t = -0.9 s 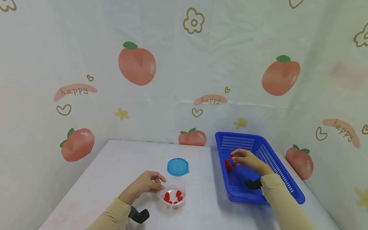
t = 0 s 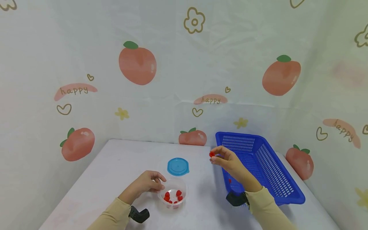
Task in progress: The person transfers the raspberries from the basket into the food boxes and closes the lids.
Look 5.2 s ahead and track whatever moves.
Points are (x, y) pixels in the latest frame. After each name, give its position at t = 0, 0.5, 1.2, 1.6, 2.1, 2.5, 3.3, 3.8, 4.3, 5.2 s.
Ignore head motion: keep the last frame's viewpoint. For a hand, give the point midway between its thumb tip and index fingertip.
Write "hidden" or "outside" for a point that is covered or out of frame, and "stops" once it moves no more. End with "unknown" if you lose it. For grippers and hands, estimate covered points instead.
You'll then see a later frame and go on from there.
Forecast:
red raspberry: (212, 155) (199, 165) (182, 183) (182, 184) (181, 185) hidden hidden hidden hidden hidden
right hand: (210, 158) (196, 168) (179, 185) (179, 187) (179, 188) (179, 188) (180, 186) (192, 171) (221, 143) (225, 162)

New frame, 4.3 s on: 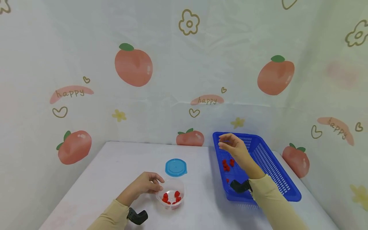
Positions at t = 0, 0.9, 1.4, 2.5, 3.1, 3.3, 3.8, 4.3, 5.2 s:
red raspberry: (227, 181) (227, 181) (227, 181) (228, 179) (226, 174) (225, 164) (228, 149) (220, 147) (187, 179)
right hand: (218, 143) (222, 162) (223, 172) (226, 184) (226, 178) (224, 169) (226, 152) (218, 150) (184, 181)

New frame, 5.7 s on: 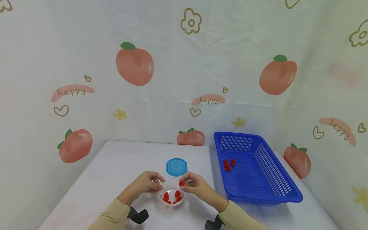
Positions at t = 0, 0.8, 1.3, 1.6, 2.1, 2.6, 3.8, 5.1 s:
red raspberry: (181, 183) (170, 190) stops
right hand: (178, 186) (177, 188) (177, 188) (177, 188) (186, 174) (228, 134) (230, 166) (229, 172)

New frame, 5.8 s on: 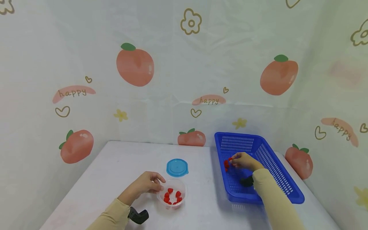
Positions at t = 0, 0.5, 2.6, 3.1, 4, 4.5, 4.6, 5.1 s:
red raspberry: (230, 160) (233, 146) (183, 184) (179, 190) (172, 200) stops
right hand: (230, 163) (231, 148) (181, 187) (180, 188) (181, 186) (205, 153) (213, 144) (235, 134)

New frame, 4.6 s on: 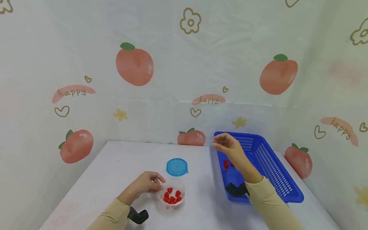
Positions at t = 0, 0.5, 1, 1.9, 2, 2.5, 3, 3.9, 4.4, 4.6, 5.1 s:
red raspberry: (233, 162) (233, 162) (233, 162) (233, 162) (233, 162) (233, 162) (233, 162) (232, 143) (222, 141) (216, 145) (193, 166)
right hand: (212, 143) (234, 133) (234, 152) (234, 165) (234, 166) (233, 166) (234, 165) (230, 145) (221, 143) (215, 147) (191, 168)

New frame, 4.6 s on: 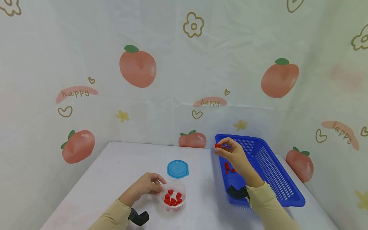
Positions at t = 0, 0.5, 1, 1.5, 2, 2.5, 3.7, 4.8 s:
red raspberry: (217, 146) (195, 168) (185, 187) (183, 189) (182, 189) (181, 189) (176, 197) (176, 197)
right hand: (216, 149) (192, 170) (181, 190) (180, 192) (179, 192) (179, 191) (188, 184) (233, 145)

